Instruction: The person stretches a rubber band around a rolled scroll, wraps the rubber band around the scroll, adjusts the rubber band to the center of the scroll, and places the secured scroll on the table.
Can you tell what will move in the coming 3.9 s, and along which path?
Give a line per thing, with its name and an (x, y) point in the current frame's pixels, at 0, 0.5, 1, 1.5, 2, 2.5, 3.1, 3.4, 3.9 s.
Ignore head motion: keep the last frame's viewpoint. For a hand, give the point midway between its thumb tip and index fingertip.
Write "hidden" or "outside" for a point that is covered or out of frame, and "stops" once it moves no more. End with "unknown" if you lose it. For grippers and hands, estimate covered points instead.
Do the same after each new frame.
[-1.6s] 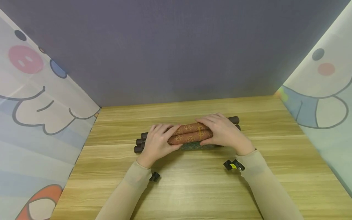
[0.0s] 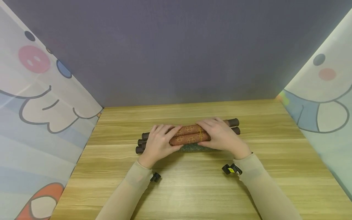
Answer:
right hand: (197, 136) (191, 139) (194, 138) (196, 137) (197, 135) (196, 136) (190, 139) (192, 137) (200, 136)

